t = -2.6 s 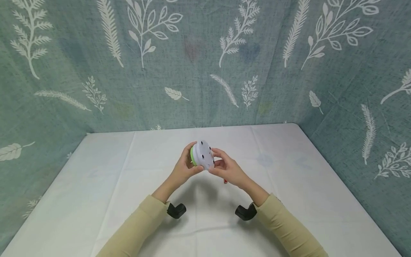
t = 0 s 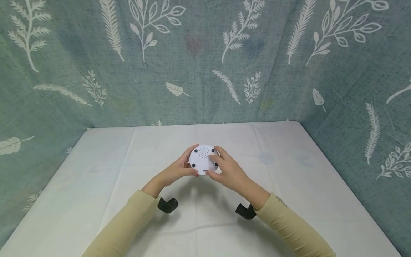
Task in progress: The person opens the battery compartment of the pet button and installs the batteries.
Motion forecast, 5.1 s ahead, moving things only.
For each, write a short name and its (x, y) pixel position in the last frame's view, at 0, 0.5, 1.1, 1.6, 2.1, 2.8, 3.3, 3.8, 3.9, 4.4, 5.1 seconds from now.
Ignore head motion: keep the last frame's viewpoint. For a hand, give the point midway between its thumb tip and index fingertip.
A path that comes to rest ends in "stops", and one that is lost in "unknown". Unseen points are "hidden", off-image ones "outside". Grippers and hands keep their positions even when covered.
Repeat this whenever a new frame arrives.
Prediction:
white battery cover: (204, 167) (203, 169) (202, 170) (201, 169) (201, 168) (200, 168) (200, 168) (201, 166) (201, 166) (203, 162) (202, 157)

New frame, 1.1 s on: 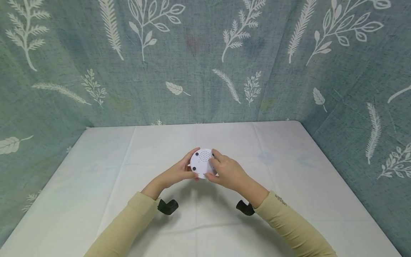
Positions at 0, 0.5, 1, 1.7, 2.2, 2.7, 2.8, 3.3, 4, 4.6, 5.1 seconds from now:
green and white pet button: (203, 163) (203, 162) (201, 162) (201, 162) (200, 163) (200, 163) (200, 163) (201, 165) (200, 165) (195, 162) (194, 163)
white battery cover: (202, 170) (201, 169) (201, 168) (200, 168) (200, 168) (201, 166) (201, 166) (203, 162) (202, 157) (220, 153) (242, 162)
right hand: (202, 168) (201, 167) (200, 166) (199, 169) (200, 170) (200, 167) (199, 166) (201, 163) (201, 162) (218, 156) (241, 165)

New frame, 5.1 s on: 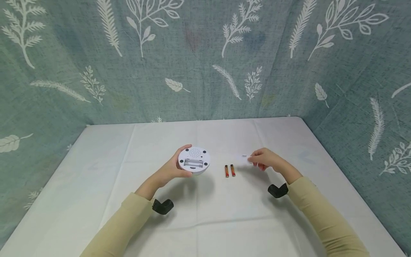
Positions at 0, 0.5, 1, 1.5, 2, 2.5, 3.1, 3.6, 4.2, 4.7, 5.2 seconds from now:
white battery cover: (243, 159) (250, 170) stops
orange AAA battery: (232, 170) (232, 170) (232, 170) (232, 170) (232, 170) (233, 169) (233, 168) (233, 161) (222, 154) (212, 156) (205, 161)
right hand: (242, 162) (249, 171) (250, 170) (247, 167) (230, 165) (223, 169) (224, 170) (223, 163) (213, 154) (204, 155) (199, 158)

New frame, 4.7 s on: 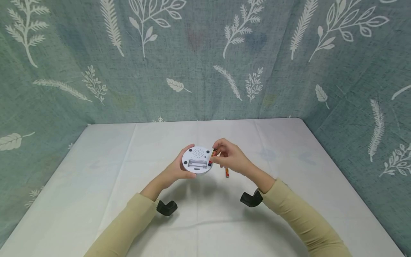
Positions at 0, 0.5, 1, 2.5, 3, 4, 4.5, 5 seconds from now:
orange AAA battery: (213, 156) (206, 161) (206, 161) (202, 164) (198, 163) stops
right hand: (204, 155) (200, 158) (201, 162) (201, 163) (199, 162) (197, 155) stops

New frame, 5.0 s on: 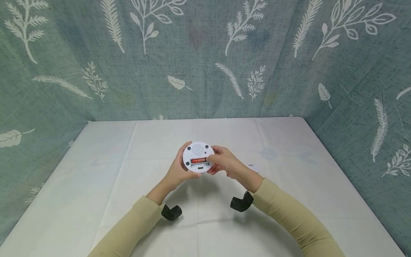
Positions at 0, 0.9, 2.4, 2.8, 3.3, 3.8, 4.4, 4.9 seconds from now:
orange AAA battery: (228, 173) (228, 173) (226, 168) (225, 161) (224, 156) (212, 152) (202, 158) (201, 166)
right hand: (199, 153) (209, 147) (217, 169) (216, 161) (214, 156) (204, 153) (193, 159) (192, 165)

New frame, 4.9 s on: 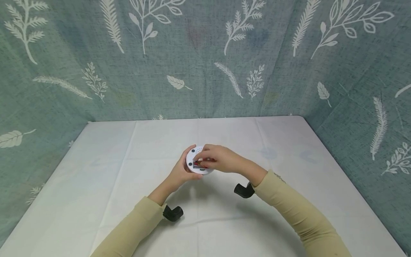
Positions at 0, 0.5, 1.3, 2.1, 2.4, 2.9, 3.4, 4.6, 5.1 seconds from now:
left hand: (191, 158) (188, 156) (180, 148) (181, 150) (182, 151) (183, 152) (184, 152) (188, 157) (185, 157)
right hand: (191, 164) (196, 158) (199, 152) (199, 152) (199, 152) (200, 152) (200, 154) (201, 155) (228, 147)

